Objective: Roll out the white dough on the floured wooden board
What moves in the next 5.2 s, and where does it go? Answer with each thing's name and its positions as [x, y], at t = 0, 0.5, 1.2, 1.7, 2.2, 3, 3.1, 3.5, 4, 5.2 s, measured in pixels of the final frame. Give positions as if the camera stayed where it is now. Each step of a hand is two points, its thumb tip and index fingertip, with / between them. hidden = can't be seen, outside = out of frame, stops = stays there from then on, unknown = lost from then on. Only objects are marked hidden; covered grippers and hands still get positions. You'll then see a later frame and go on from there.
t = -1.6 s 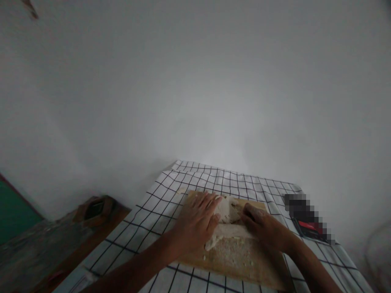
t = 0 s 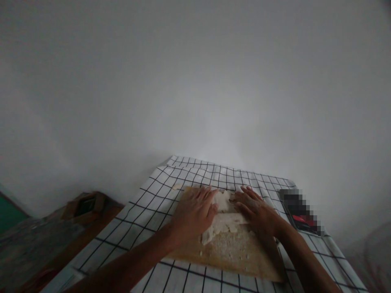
wooden rolling pin: [224, 219] [226, 214] [227, 220] [227, 213] [227, 214] [226, 211] [226, 211] [229, 216] [227, 210] [226, 214]
left hand: [217, 205]/[219, 192] [217, 192]/[218, 192] [216, 207]/[219, 194] [216, 190]/[218, 187] [216, 201]/[218, 191] [215, 191]/[217, 187] [215, 195]/[218, 189] [218, 208]/[220, 195] [216, 194]/[218, 189] [219, 201]/[222, 189]
right hand: [241, 208]/[235, 202] [243, 195]/[239, 195] [244, 216]/[234, 209] [245, 194]/[241, 193] [243, 205]/[236, 199] [247, 196]/[240, 193] [246, 200]/[238, 197] [244, 201]/[236, 197] [249, 196]/[241, 191] [241, 203]/[236, 194]

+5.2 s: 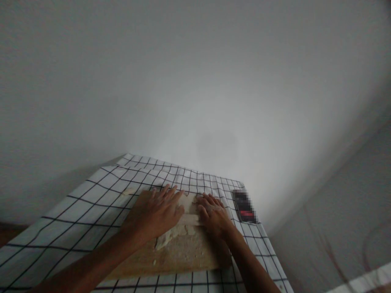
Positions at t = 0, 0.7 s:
wooden rolling pin: [185, 219] [181, 231]
left hand: [180, 206]/[184, 193] [181, 222]/[186, 206]
right hand: [201, 206]/[197, 198] [201, 227]/[198, 213]

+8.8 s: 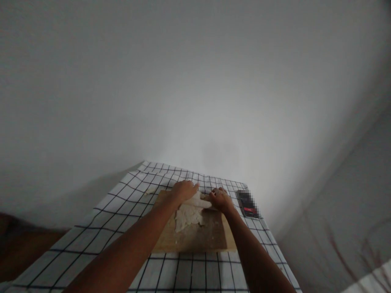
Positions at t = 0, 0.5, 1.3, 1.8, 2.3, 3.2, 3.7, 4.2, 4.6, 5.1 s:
wooden rolling pin: [199, 203] [199, 203] [196, 218] [198, 209] [199, 200] [197, 212] [196, 215] [196, 202] [195, 200] [197, 206]
right hand: [211, 198]/[211, 197] [212, 197]/[211, 197] [215, 216]/[209, 214] [214, 202]/[211, 201] [214, 189]/[214, 193] [215, 209]/[215, 210] [211, 207]/[211, 214] [210, 188]/[211, 192] [210, 185]/[211, 190] [212, 200]/[209, 199]

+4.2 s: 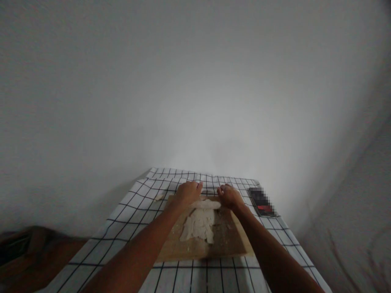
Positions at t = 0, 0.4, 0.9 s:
left hand: [203, 184]/[197, 191] [202, 180]/[196, 186] [199, 193]/[197, 196]
right hand: [219, 188]/[220, 193] [219, 185]/[220, 190] [222, 200]/[219, 200]

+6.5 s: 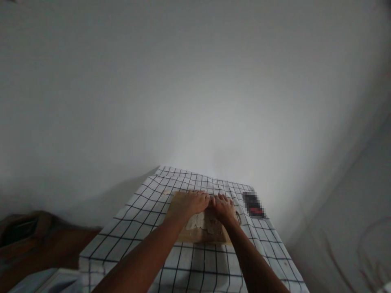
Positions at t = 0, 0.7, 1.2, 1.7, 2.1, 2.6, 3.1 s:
wooden rolling pin: [208, 208] [206, 209] [206, 213] [203, 217] [201, 223] [200, 227] [197, 234]
left hand: [206, 200]/[207, 197] [207, 202]/[208, 199] [206, 205]/[208, 196] [202, 211]/[207, 201] [202, 211]/[204, 199] [195, 222]/[205, 212] [189, 229]/[202, 216]
right hand: [213, 200]/[212, 200] [212, 210]/[207, 206] [215, 208]/[211, 205] [213, 214]/[209, 208] [212, 221]/[209, 215] [208, 226]/[208, 216] [206, 233]/[204, 221]

